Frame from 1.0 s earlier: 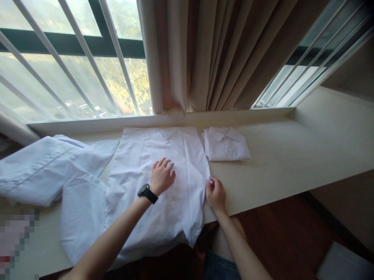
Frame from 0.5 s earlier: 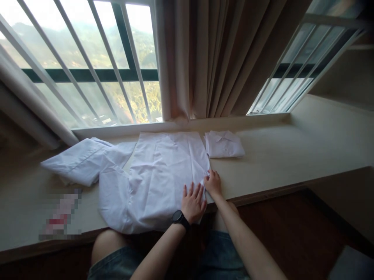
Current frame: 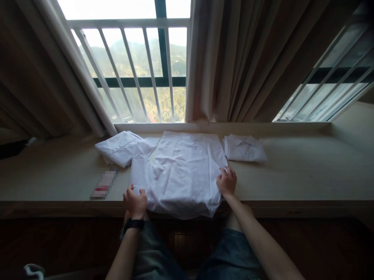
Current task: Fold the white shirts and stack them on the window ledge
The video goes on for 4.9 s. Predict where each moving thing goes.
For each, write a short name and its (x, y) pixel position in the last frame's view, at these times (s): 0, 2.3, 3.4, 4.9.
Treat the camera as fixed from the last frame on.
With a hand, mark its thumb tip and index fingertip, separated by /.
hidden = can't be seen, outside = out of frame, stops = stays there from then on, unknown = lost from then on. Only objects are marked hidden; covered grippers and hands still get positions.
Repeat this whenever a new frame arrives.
left hand: (144, 187)/(137, 183) (144, 156)/(142, 152) (149, 205)/(153, 194) (161, 176)/(161, 177)
right hand: (219, 174)/(218, 168) (198, 184)/(196, 176) unknown

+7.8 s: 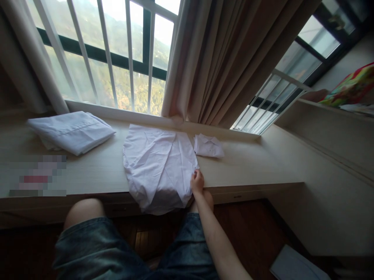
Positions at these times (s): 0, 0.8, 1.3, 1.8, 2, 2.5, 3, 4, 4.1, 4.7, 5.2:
white long-sleeved shirt: (162, 166) (161, 166) (161, 167) (162, 167) (162, 169) (163, 168) (161, 166) (156, 166) (156, 165) (151, 165) (148, 166)
right hand: (195, 175)/(194, 171) (201, 171)/(200, 169) (156, 180)/(159, 176) (143, 212)/(144, 210) (145, 214)/(145, 213) (153, 197)/(154, 204) (152, 174)/(152, 167) (190, 164)/(190, 167) (189, 162)/(188, 163) (172, 146)/(172, 145) (166, 143)/(169, 142)

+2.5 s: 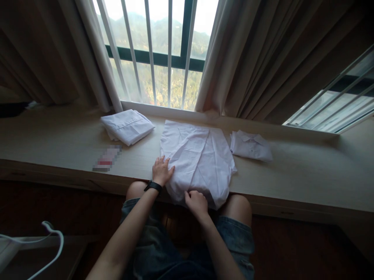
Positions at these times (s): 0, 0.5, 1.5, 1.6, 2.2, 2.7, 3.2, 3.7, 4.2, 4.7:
white long-sleeved shirt: (196, 163) (195, 161) (189, 160) (189, 160) (184, 159) (181, 159) (180, 159) (180, 156) (183, 158) (183, 163)
left hand: (173, 166)/(170, 159) (161, 163)/(163, 157) (191, 160)/(190, 153) (192, 160)/(192, 153) (193, 163)/(194, 155) (193, 162)/(195, 152) (193, 161)/(197, 156) (193, 162)/(194, 152) (194, 164)/(206, 155) (196, 159)/(199, 159)
right hand: (186, 190)/(186, 197) (185, 168)/(185, 161) (226, 162)/(226, 166) (225, 160)/(224, 161) (206, 142)/(206, 140) (199, 138)/(202, 137) (205, 123)/(206, 122) (213, 175)/(215, 174) (208, 192)/(211, 190) (209, 200)/(208, 203)

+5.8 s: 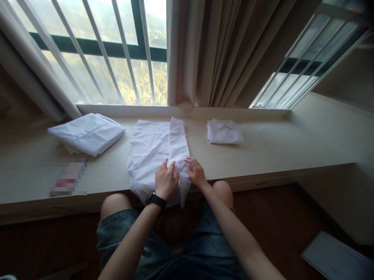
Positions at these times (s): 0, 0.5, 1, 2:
left hand: (178, 173)/(175, 162) (173, 182)/(176, 173) (139, 186)/(124, 181) (138, 137)/(137, 136)
right hand: (187, 167)/(184, 162) (182, 165)/(181, 159) (173, 156)/(170, 150) (187, 160)/(188, 153)

